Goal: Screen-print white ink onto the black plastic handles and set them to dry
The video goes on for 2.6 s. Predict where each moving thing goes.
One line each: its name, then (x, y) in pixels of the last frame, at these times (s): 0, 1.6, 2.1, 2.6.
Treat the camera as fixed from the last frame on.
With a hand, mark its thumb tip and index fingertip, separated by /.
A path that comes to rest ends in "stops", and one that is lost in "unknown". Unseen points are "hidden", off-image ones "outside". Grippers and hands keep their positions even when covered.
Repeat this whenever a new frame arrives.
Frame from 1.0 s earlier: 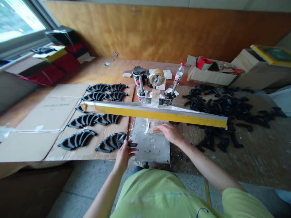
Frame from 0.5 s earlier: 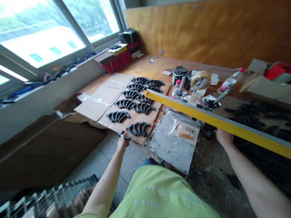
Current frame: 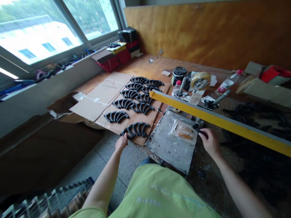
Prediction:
flattened cardboard sheet: (117, 102) (108, 97) (115, 102) (90, 99)
black plastic handle: (126, 134) (130, 124) stops
black plastic handle: (200, 130) (181, 129) hidden hidden
left hand: (127, 132)/(128, 141) (96, 129)/(98, 131) (81, 108)/(82, 109) (60, 114)/(56, 115)
right hand: (199, 132)/(198, 128) (131, 142)/(128, 136) unknown

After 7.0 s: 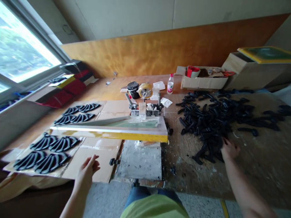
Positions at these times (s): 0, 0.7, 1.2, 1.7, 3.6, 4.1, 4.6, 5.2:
screen-printing frame with green mesh: (121, 126) (138, 124) (142, 151) (142, 152) (131, 124) (131, 124) (131, 147) (140, 151)
small wooden squeegee: (142, 109) (142, 109) (143, 119) (138, 136) (131, 113) (131, 113) (131, 113) (130, 141)
black plastic handle: hidden (134, 140) hidden hidden hidden (99, 157) stops
black plastic handle: hidden hidden hidden hidden (163, 148) (143, 140) hidden hidden
left hand: (97, 155)/(98, 157) (91, 122)/(104, 120) (117, 151)/(120, 143) (118, 151)/(121, 144) unknown
right hand: (224, 140)/(223, 138) (196, 139)/(199, 136) (140, 125)/(139, 120) (142, 138)/(140, 138) (174, 148)/(168, 145) (156, 142)/(152, 138) (161, 129)/(161, 129) (144, 139)/(142, 141)

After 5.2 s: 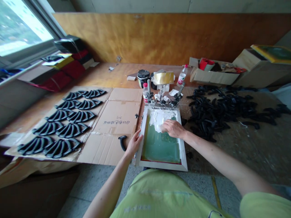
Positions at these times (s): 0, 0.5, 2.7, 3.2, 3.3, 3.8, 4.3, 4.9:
screen-printing frame with green mesh: (161, 138) (162, 138) (165, 138) (161, 138) (161, 138) (162, 139) (172, 108) (168, 111)
small wooden squeegee: (163, 127) (164, 128) (163, 104) (161, 121) (161, 128) (162, 124) (166, 99) (166, 99)
black plastic handle: hidden hidden hidden hidden hidden hidden (165, 127) (115, 146)
left hand: (143, 135)/(141, 130) (143, 135)/(141, 130) (133, 127)/(140, 126) (143, 137)/(141, 132) (142, 137)/(141, 133) (142, 137)/(140, 131) (133, 108)/(138, 105) (119, 146)/(124, 153)

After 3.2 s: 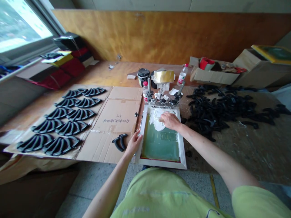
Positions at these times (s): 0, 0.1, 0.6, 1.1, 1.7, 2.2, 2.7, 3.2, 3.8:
screen-printing frame with green mesh: (161, 136) (161, 137) (162, 137) (172, 106) (168, 109) (168, 109) (165, 131) (162, 135) (162, 136)
small wooden squeegee: (161, 119) (161, 127) (162, 122) (166, 97) (166, 97) (166, 97) (166, 97) (161, 119) (160, 120)
black plastic handle: hidden hidden hidden (164, 125) (115, 144) stops
black plastic handle: hidden hidden hidden hidden (191, 130) (177, 123) hidden hidden hidden
left hand: (142, 136)/(141, 131) (142, 136)/(141, 131) (142, 135)/(140, 130) (133, 106)/(138, 103) (119, 145)/(123, 151) unknown
right hand: (164, 120)/(162, 121) (166, 126)/(164, 127) (163, 124)/(160, 122) (179, 117)/(177, 114) (186, 135)/(181, 135) (179, 126)/(176, 123) unknown

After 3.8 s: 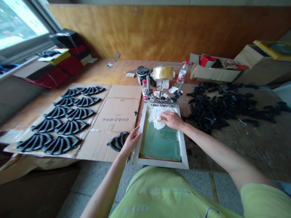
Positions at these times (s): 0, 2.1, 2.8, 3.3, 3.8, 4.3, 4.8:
screen-printing frame with green mesh: (161, 135) (162, 135) (161, 135) (162, 135) (172, 105) stops
small wooden squeegee: (160, 119) (162, 102) (163, 122) (162, 102) (163, 94) stops
black plastic handle: hidden hidden hidden hidden (163, 123) (101, 158) (102, 153)
black plastic handle: hidden hidden hidden hidden hidden (194, 139) (193, 130)
left hand: (142, 133)/(140, 127) (136, 129)/(139, 125) (142, 135)/(139, 128) (135, 129)/(138, 126) (141, 116)/(146, 116) (104, 156)/(112, 156) (106, 152)/(109, 159)
right hand: (161, 121)/(158, 118) (181, 113)/(178, 109) (166, 123)/(164, 125) (164, 105)/(161, 96) (166, 126)/(166, 123) (196, 137)/(188, 134) (191, 132)/(190, 129)

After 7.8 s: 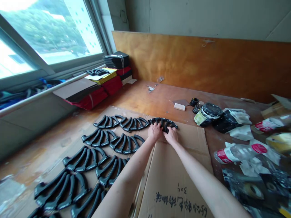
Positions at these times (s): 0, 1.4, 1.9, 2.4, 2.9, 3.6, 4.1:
fan-shaped bunch of black handles: (163, 124) (185, 139) stops
right hand: (165, 133)/(168, 127) outside outside outside outside outside outside

